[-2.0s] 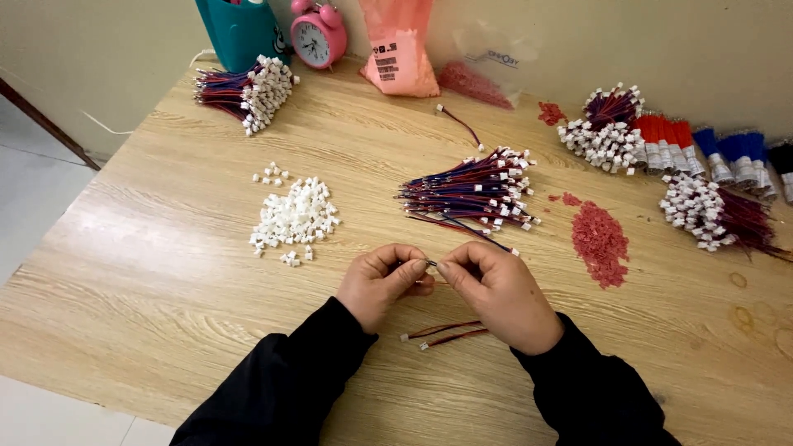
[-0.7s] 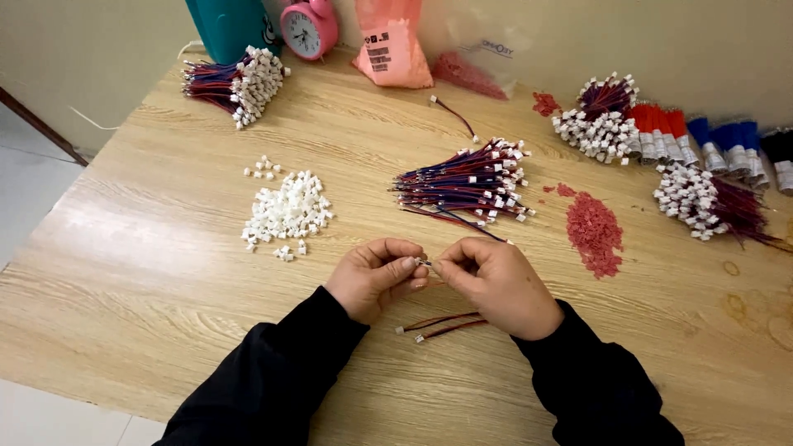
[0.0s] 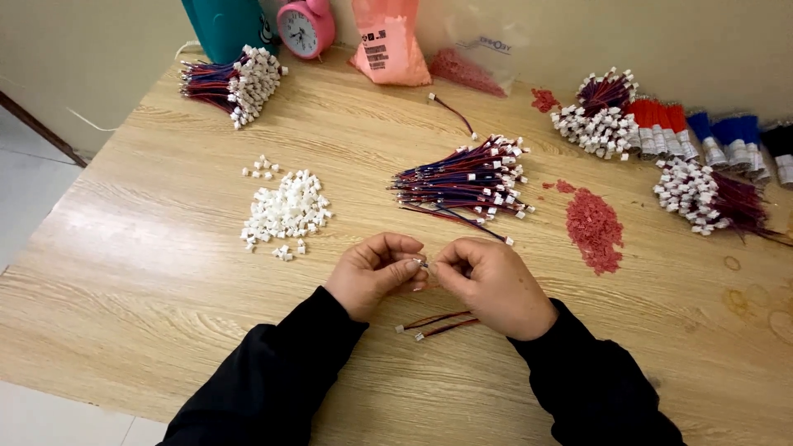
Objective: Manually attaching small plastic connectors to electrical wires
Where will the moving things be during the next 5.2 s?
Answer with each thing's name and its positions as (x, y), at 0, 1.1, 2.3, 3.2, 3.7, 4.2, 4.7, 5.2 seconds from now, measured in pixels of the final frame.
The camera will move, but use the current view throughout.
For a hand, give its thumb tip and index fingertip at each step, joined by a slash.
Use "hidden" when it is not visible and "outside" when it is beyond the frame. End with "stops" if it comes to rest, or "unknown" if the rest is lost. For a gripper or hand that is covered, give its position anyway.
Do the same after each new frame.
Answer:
short red and blue wire lead: (434, 266) (433, 256) (433, 259) (453, 279) (455, 309) stops
short red and blue wire lead: (473, 223) (473, 223) (473, 223) (473, 223) (473, 223) (478, 227) (495, 290) (474, 266)
small white plastic connector: (419, 263) (414, 251) (416, 256) (420, 272) (421, 306) stops
left hand: (419, 265)/(419, 249) (406, 251)/(408, 239) (410, 255)/(412, 242) (378, 253)/(384, 232) (303, 255)/(302, 247) (372, 258)/(381, 241) (477, 277)/(479, 270) (419, 253)/(422, 254)
right hand: (435, 270)/(439, 272) (428, 265)/(428, 265) (430, 259)/(438, 266) (436, 279)/(440, 277) (524, 267)/(524, 261) (502, 246)/(506, 242) (479, 282)/(484, 257) (505, 271)/(512, 240)

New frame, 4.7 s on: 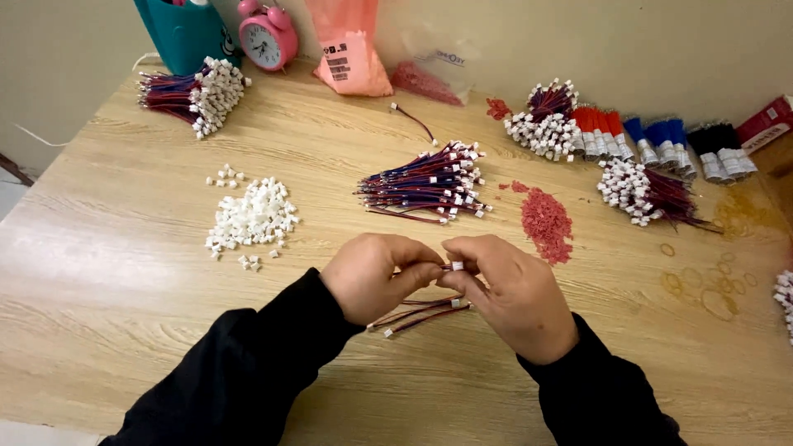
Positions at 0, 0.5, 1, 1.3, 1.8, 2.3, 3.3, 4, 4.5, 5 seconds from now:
short red and blue wire lead: (444, 266) (430, 252) (404, 245) (400, 248) (403, 243) (401, 245) (395, 255) (375, 265) (384, 264) (387, 264)
small white plastic connector: hidden hidden hidden hidden hidden (396, 245) (309, 265) hidden hidden hidden
left hand: (438, 268)/(440, 262) (384, 251)/(388, 252) (388, 247)/(390, 230) (394, 249)/(396, 244) (394, 241)/(395, 240) (391, 240)/(393, 230) (281, 255)/(276, 247) (360, 256)/(358, 242) (368, 262)/(370, 248) (372, 266)/(373, 250)
right hand: (439, 272)/(442, 248) (463, 262)/(468, 233) (416, 249)/(412, 253) (411, 250)/(408, 256) (415, 242)/(412, 231) (413, 246)/(412, 246) (411, 255)/(409, 257) (395, 266)/(390, 267) (395, 268)/(394, 269) (396, 270)/(400, 273)

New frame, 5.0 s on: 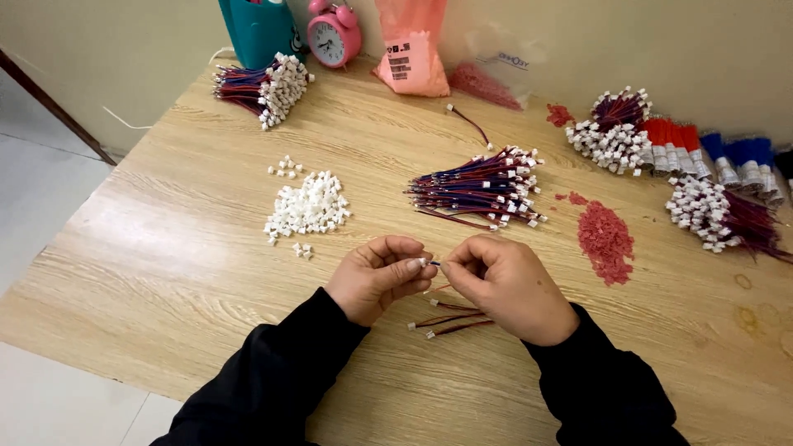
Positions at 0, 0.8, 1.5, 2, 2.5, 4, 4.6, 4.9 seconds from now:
left hand: (419, 264)/(420, 248) (433, 272)/(431, 258) (424, 259)/(423, 244) (423, 260)/(423, 245) (425, 261)/(425, 247) (430, 262)/(428, 247) stops

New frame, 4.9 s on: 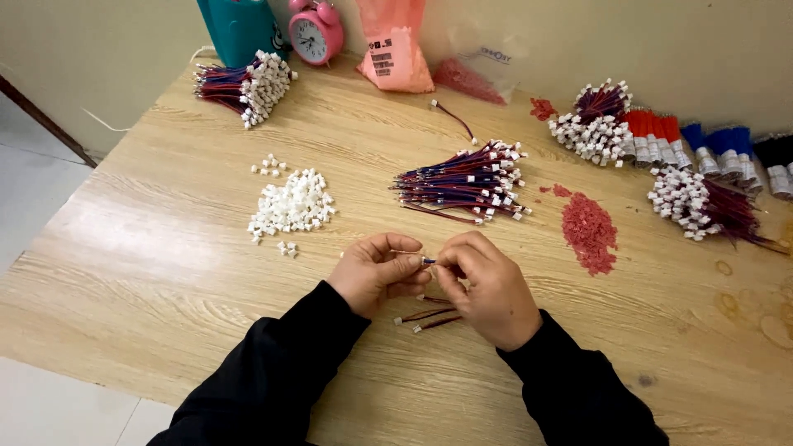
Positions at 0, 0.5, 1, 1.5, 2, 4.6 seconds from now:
short red and blue wire lead: (435, 261) (438, 265) (437, 264) (435, 279) (450, 282) hidden
small white plastic connector: (423, 260) (428, 262) (432, 263) (430, 277) (411, 273) hidden
left hand: (418, 261)/(417, 248) (423, 262)/(421, 245) (429, 269)/(424, 251) (426, 280)/(423, 263) (410, 276)/(411, 260) unknown
right hand: (437, 263)/(440, 268) (441, 267)/(443, 268) (437, 265)/(435, 258) (437, 285)/(437, 281) (470, 252)/(467, 247) outside

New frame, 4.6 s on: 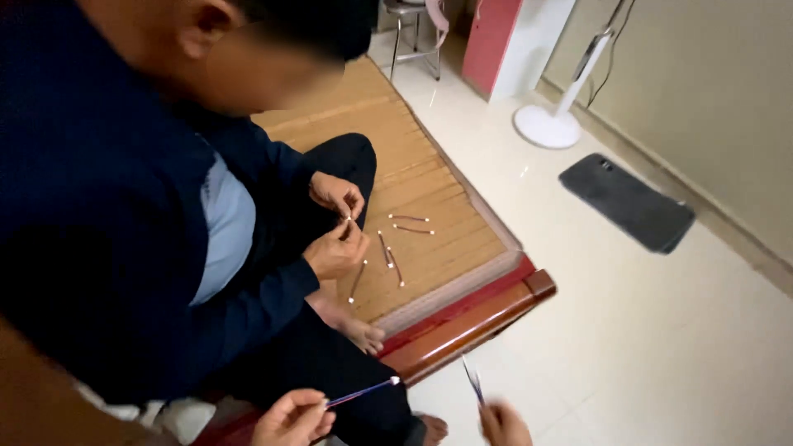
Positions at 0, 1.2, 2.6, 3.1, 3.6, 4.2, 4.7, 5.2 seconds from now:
blue and red lead with white plugs: (362, 391) (377, 308) (380, 264) (420, 202) (378, 207) (397, 231) (424, 227) (428, 229)
left hand: (326, 400)/(324, 395) (344, 307)/(344, 304) (343, 266)/(342, 263) (394, 210)/(398, 205) (355, 215)/(356, 209) (391, 264)/(397, 263) (396, 226)/(399, 217) (402, 231)/(404, 224)
right hand: (471, 377)/(470, 387) (395, 299)/(401, 291) (407, 300)/(407, 303) (457, 210)/(458, 201) (454, 265)/(453, 260) (444, 266)/(447, 258) (418, 224)/(421, 219) (412, 231)/(417, 226)

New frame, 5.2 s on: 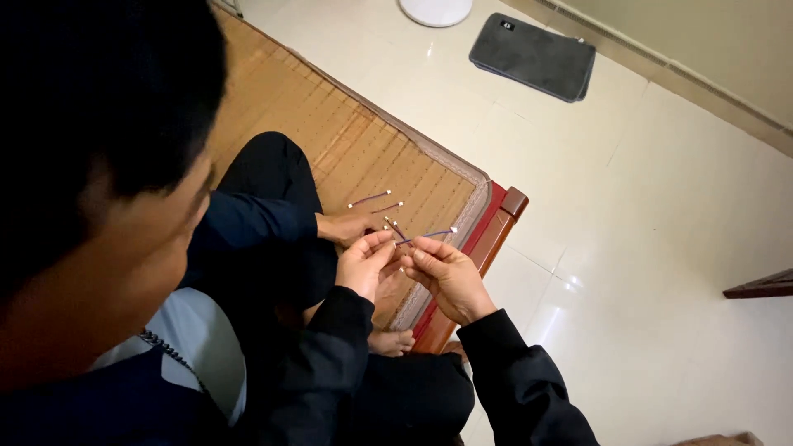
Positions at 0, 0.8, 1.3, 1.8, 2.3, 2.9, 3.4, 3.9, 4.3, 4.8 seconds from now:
blue and red lead with white plugs: (424, 237) (408, 246) (409, 252) (406, 254) (408, 252) (422, 246) (429, 245) (418, 257) stops
left hand: (395, 246)/(391, 234) (389, 254)/(396, 247) (397, 263)/(405, 252) (397, 267)/(403, 253) (404, 267)/(405, 248) (397, 256)/(391, 245) (398, 256)/(390, 244) (402, 261)/(392, 246) stops
right hand: (415, 254)/(416, 243) (407, 254)/(414, 240) (406, 259)/(417, 250) (404, 262)/(410, 252) (409, 260)/(413, 247) (409, 262)/(415, 250) (404, 261)/(411, 249) (414, 262)/(415, 251) (410, 264)/(413, 253) (406, 267)/(409, 261)

